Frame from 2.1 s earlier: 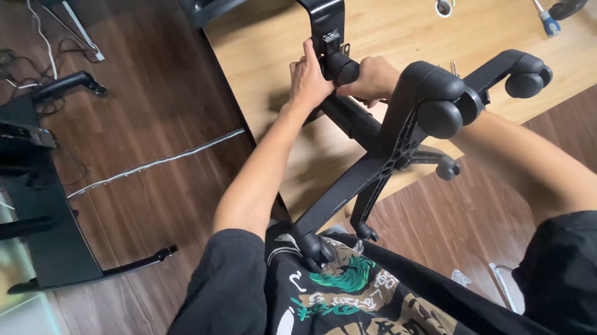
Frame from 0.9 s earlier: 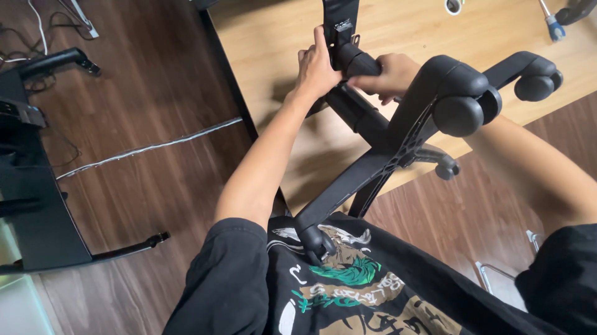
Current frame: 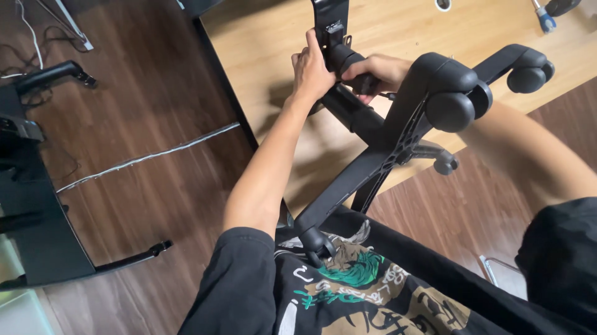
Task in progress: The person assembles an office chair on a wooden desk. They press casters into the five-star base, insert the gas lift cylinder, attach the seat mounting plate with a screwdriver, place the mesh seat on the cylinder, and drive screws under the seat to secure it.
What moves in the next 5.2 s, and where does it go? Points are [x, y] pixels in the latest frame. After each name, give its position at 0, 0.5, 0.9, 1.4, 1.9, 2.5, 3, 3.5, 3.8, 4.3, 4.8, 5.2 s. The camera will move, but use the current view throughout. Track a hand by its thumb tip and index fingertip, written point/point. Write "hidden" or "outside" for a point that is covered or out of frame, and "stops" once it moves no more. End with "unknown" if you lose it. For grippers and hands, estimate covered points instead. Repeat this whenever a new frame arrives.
black five-star chair base with cylinder and mounting plate: [399, 151] [401, 154] [397, 152] [398, 153] [383, 160] [366, 164] [384, 165] [389, 167] [388, 166] [387, 163] [382, 159] [387, 157]
black cylindrical tension knob: [354, 71] [346, 64] [351, 68] [363, 78] [349, 78] [342, 80] [352, 85] [353, 90] [351, 88] [345, 74] [355, 70] [354, 75]
left hand: [338, 68]/[314, 28] [342, 75]/[314, 32] [341, 70]/[313, 27] [352, 84]/[364, 64] [348, 75]/[356, 65] [334, 89]/[320, 59] [338, 56]/[338, 74] [349, 56]/[350, 75] [345, 54]/[351, 69] [342, 72]/[343, 59] [332, 49]/[343, 69] [347, 75]/[337, 51]
right hand: [346, 76]/[348, 84] [348, 90]/[369, 90] [346, 74]/[349, 82] [372, 60]/[364, 77] [355, 57]/[352, 83] [327, 83]/[330, 86] [333, 84]/[332, 94] [335, 90]/[335, 93] [337, 84]/[333, 87] [340, 84]/[345, 89] [347, 83]/[351, 95] [345, 78]/[340, 85]

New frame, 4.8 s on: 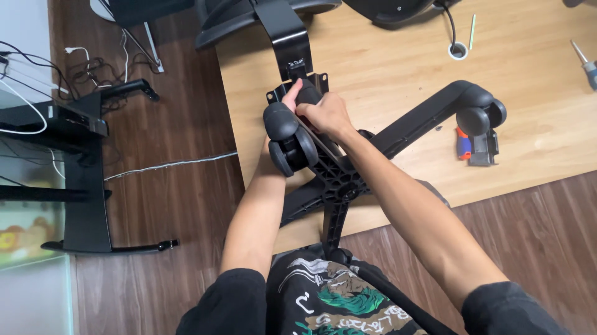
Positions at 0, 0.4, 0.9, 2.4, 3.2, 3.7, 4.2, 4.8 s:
black five-star chair base with cylinder and mounting plate: [346, 189] [346, 187] [346, 189] [344, 177] [341, 178] [338, 171] [344, 180] [343, 175]
black cylindrical tension knob: [310, 98] [312, 102] [313, 108] [310, 98] [306, 97] [307, 93] [305, 93] [305, 83]
left hand: [300, 78]/[309, 96] [304, 102]/[301, 79] [308, 75]/[293, 66] [300, 63]/[287, 57] [297, 62]/[278, 58] [296, 55]/[280, 52] [295, 67]/[281, 65] [294, 87]/[301, 57]
right hand: [300, 109]/[308, 120] [299, 104]/[301, 111] [297, 96]/[298, 104] [301, 83]/[296, 95] [290, 89]/[292, 102] [293, 83]/[291, 89] [291, 102]/[300, 104] [298, 97]/[312, 96]

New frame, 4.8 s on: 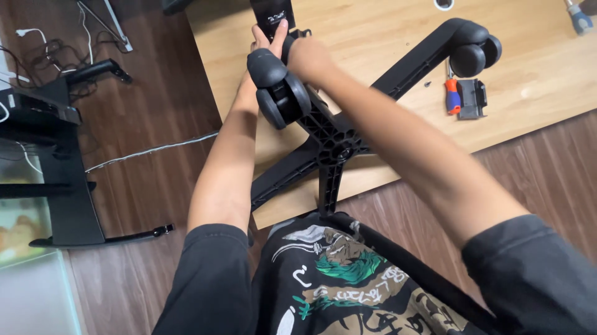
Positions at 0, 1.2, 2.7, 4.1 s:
black five-star chair base with cylinder and mounting plate: [340, 149] [347, 148] [348, 149] [347, 159]
black cylindrical tension knob: [293, 50] [308, 63] [302, 53] [304, 68]
left hand: [281, 57]/[285, 21] [293, 55]/[289, 13] [287, 34]/[275, 22] [292, 42]/[310, 57]
right hand: [287, 66]/[301, 65] [291, 49]/[284, 63] [294, 59]/[292, 64] [293, 70]/[299, 82]

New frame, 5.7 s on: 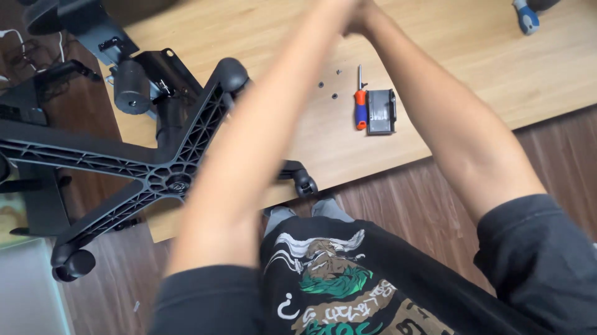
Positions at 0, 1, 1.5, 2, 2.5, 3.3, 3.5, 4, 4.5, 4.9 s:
black five-star chair base with cylinder and mounting plate: [173, 181] [173, 181] [173, 181] [173, 181] [157, 162] [161, 162] [165, 162] [151, 165] [152, 164] [158, 164]
left hand: outside/[322, 2] [355, 62]/[354, 59] unknown
right hand: outside/[331, 6] [353, 55]/[348, 61] outside [112, 90]/[106, 88] [116, 88]/[119, 86] [111, 86]/[108, 81] [105, 88]/[107, 84] [101, 89]/[110, 89] [101, 88]/[112, 89] [109, 87]/[120, 87]

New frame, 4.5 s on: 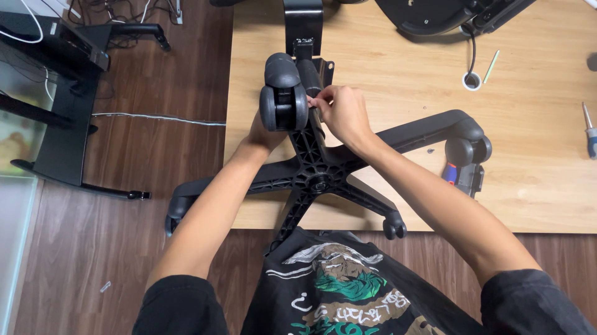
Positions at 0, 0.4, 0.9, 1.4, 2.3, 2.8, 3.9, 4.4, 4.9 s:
black five-star chair base with cylinder and mounting plate: [318, 181] [317, 182] [319, 184] [318, 184] [318, 183] [322, 183] [324, 180] [347, 187] [347, 187]
left hand: [310, 108]/[311, 103] [308, 111]/[311, 103] [307, 116]/[311, 107] [304, 115]/[310, 106] [308, 110]/[320, 99] [312, 108]/[317, 102] [307, 97]/[320, 85] unknown
right hand: [313, 100]/[317, 102] [317, 100]/[321, 103] [317, 105]/[320, 107] [319, 104]/[321, 105] [324, 105]/[326, 104] [326, 102]/[328, 103] [330, 98]/[330, 99] unknown

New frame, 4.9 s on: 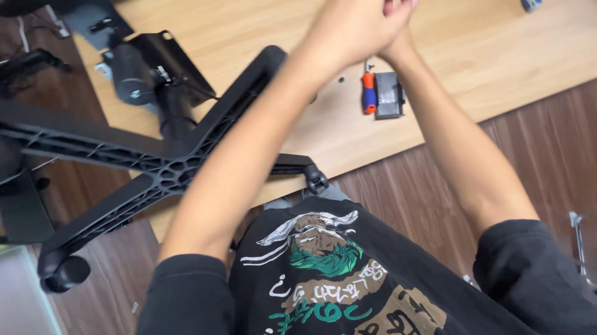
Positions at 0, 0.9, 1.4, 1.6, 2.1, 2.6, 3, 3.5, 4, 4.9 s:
black five-star chair base with cylinder and mounting plate: [177, 175] [177, 175] [177, 175] [177, 175] [153, 166] [214, 158] [222, 152] [227, 161] [229, 157] [220, 159]
orange and blue screwdriver: [368, 88] [367, 47] outside outside [161, 66] [161, 104] [173, 105] [167, 113] [166, 116] [162, 111]
small silver screw: [135, 94] [135, 94] [135, 94] [135, 94] [135, 94] [135, 94] [135, 94] [131, 75] [131, 77] [131, 80]
left hand: [417, 7]/[408, 3] [422, 73]/[426, 66] unknown
right hand: [355, 23]/[365, 9] [364, 62]/[375, 61] outside outside/[228, 7] [174, 77]/[203, 80] [171, 112]/[192, 107] [179, 115]/[204, 111] [172, 125]/[189, 122] [172, 127]/[191, 120] [170, 123]/[190, 113]

